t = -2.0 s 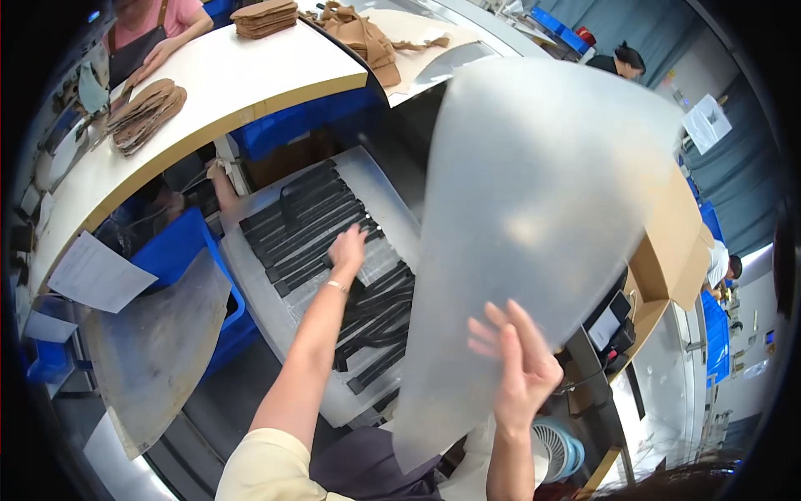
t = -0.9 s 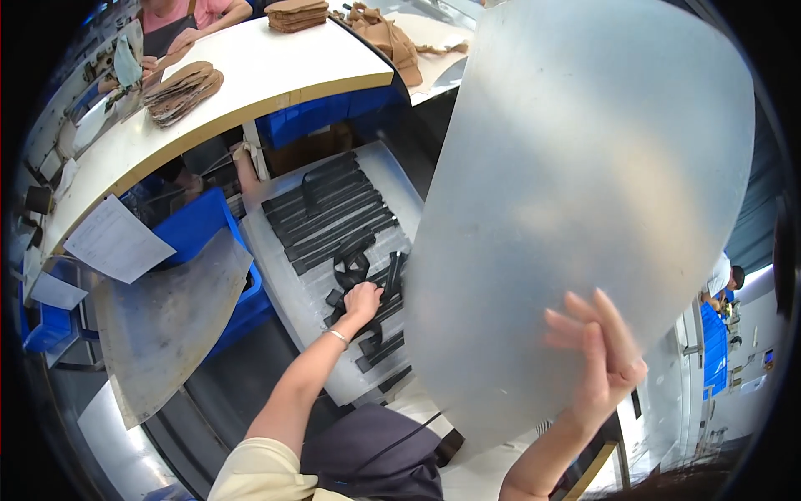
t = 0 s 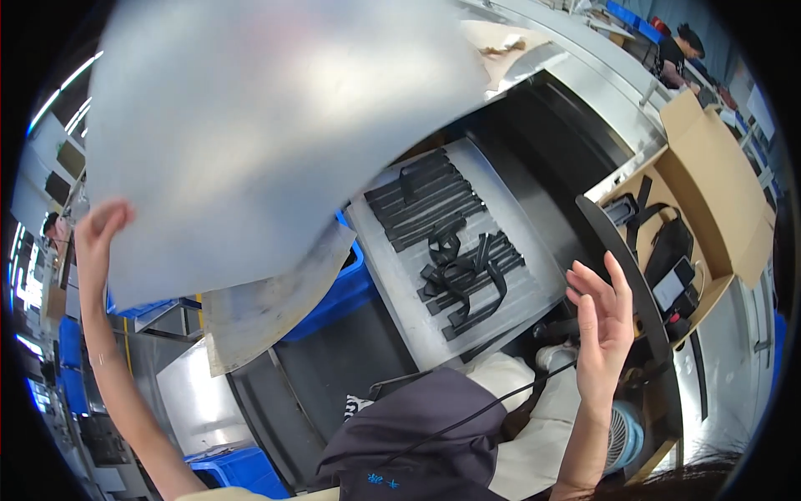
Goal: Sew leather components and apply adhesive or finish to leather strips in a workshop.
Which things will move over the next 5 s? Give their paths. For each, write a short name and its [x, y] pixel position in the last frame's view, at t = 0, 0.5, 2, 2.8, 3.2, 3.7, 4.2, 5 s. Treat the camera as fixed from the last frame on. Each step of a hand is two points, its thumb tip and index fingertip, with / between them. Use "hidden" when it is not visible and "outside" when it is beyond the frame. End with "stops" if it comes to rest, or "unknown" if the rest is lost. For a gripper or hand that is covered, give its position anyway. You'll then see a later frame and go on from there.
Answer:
translucent plastic sheet: [269, 138] [260, 296] [278, 282] stops
bunch of black zipper strips: [466, 276] [466, 276] [545, 299] [523, 286] [533, 293] [563, 269] [526, 279] [509, 297]
left hand: [118, 214]/[124, 203] [247, 341]/[252, 332] [499, 329]/[517, 316] [459, 274]/[460, 264] [470, 341]/[482, 307] [421, 231]/[414, 227] [462, 280]/[469, 269] [441, 299]/[440, 278]
right hand: [588, 297]/[609, 253] [596, 388]/[605, 367] [533, 305]/[508, 297] [481, 295]/[482, 285] [543, 284]/[509, 279] [536, 274]/[512, 277] [494, 280]/[477, 283] [480, 300]/[466, 294]

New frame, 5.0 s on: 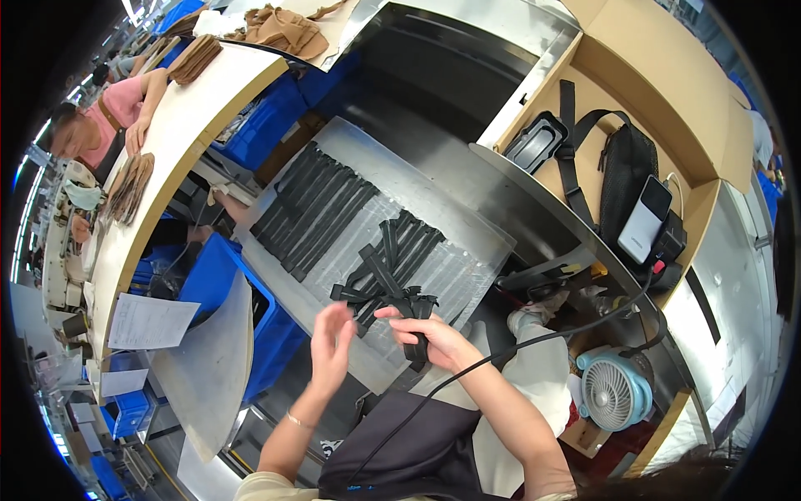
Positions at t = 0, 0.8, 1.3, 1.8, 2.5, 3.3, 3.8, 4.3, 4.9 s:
bunch of black zipper strips: [416, 323] [420, 346] [431, 315] [428, 321] [425, 318] [463, 288] [445, 305] [467, 319] [490, 312]
left hand: [354, 329]/[345, 305] [354, 291]/[356, 293] [339, 335]/[360, 308] [370, 326]/[357, 310] [381, 346]/[378, 319] [400, 261]/[384, 269] [359, 300]/[359, 286] [393, 358]/[397, 337] [436, 325]/[442, 297]
right hand: [394, 321]/[378, 315] [405, 348]/[389, 366] [419, 304]/[386, 302] [389, 347]/[379, 307] [435, 300]/[392, 295] [446, 266]/[426, 274] [419, 296]/[405, 307] [478, 286]/[455, 310] [499, 279]/[459, 277]

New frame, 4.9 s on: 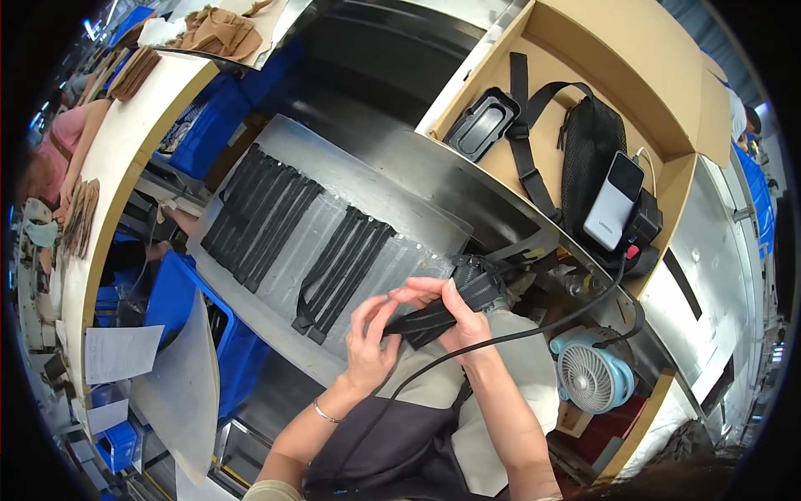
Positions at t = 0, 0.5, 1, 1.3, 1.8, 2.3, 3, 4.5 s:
bunch of black zipper strips: [444, 313] [456, 296] [435, 302] [386, 325] [372, 323] [414, 313] [428, 313] [413, 298]
left hand: [391, 329]/[391, 302] [365, 282]/[362, 278] [340, 300]/[344, 295] [346, 337]/[356, 324] [333, 301]/[338, 291] [307, 345]/[328, 320] [333, 240]/[324, 237] [301, 219]/[291, 222]
right hand: [449, 280]/[405, 281] [446, 273]/[414, 274] [416, 283]/[396, 294] [373, 305]/[353, 320] [353, 322]/[344, 336] [390, 306]/[367, 312] [403, 302]/[389, 318] [387, 310]/[365, 307]

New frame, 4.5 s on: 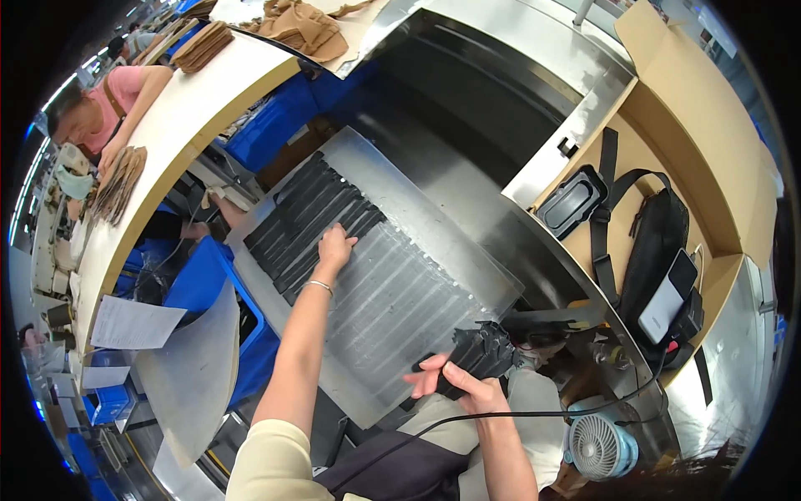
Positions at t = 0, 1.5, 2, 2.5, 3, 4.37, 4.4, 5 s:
bunch of black zipper strips: [473, 357] [410, 373] [411, 382] [434, 366] [438, 363] [425, 369] [424, 369] [440, 365]
left hand: [356, 239]/[344, 239] [318, 327]/[322, 318] [380, 410]/[392, 370] [375, 396]/[361, 348] [318, 225]/[311, 221] [285, 217]/[262, 212] [280, 210]/[253, 205] [306, 212]/[295, 216]
right hand: [446, 364]/[423, 357] [402, 362]/[384, 374] [414, 371]/[393, 367] [422, 367]/[404, 363] [432, 363]/[414, 369] [418, 364]/[396, 371] [419, 365]/[399, 374] [438, 363]/[416, 371]

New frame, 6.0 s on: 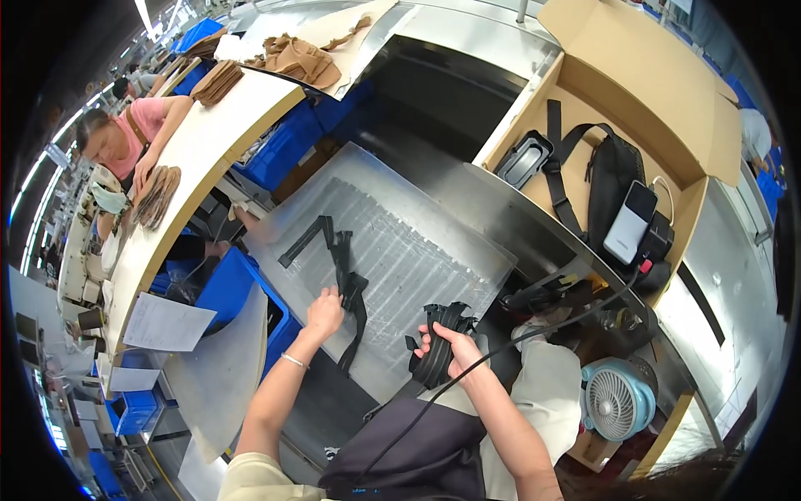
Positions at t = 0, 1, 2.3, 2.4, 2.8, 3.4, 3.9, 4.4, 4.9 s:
bunch of black zipper strips: [438, 341] [413, 337] [441, 324] [432, 329] [428, 324] [455, 317] [439, 321] [423, 328] [445, 328]
left hand: [339, 298]/[334, 290] [378, 368]/[382, 335] [372, 325]/[382, 304] [370, 332]/[379, 305] [404, 360]/[419, 338] [370, 269]/[359, 269] [366, 313]/[378, 298] [416, 356]/[402, 310] [412, 313]/[420, 312]
right hand: [436, 322]/[422, 328] [429, 316]/[395, 316] [439, 316]/[428, 321] [430, 318]/[419, 324] [416, 327]/[409, 321] [449, 325]/[436, 326] [437, 311]/[424, 318] [414, 325]/[407, 323] [439, 336]/[433, 331]

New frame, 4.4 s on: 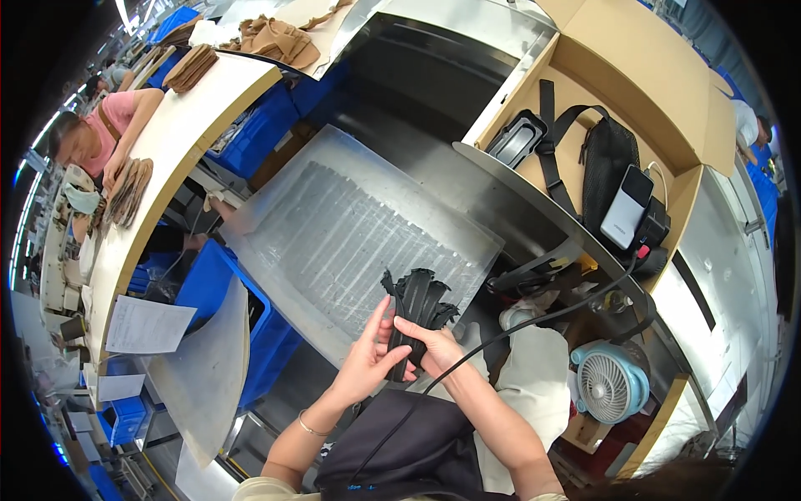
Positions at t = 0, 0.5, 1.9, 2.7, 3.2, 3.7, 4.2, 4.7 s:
bunch of black zipper strips: [413, 319] [436, 318] [587, 423] outside outside hidden hidden hidden
left hand: [406, 348]/[388, 300] [397, 301]/[406, 300] [454, 390]/[474, 352] outside outside [517, 486]/[537, 474] [355, 362]/[336, 351] [341, 355]/[337, 360]
right hand: [401, 315]/[394, 313] [428, 326]/[422, 320] [579, 387]/[571, 373] outside outside outside outside outside

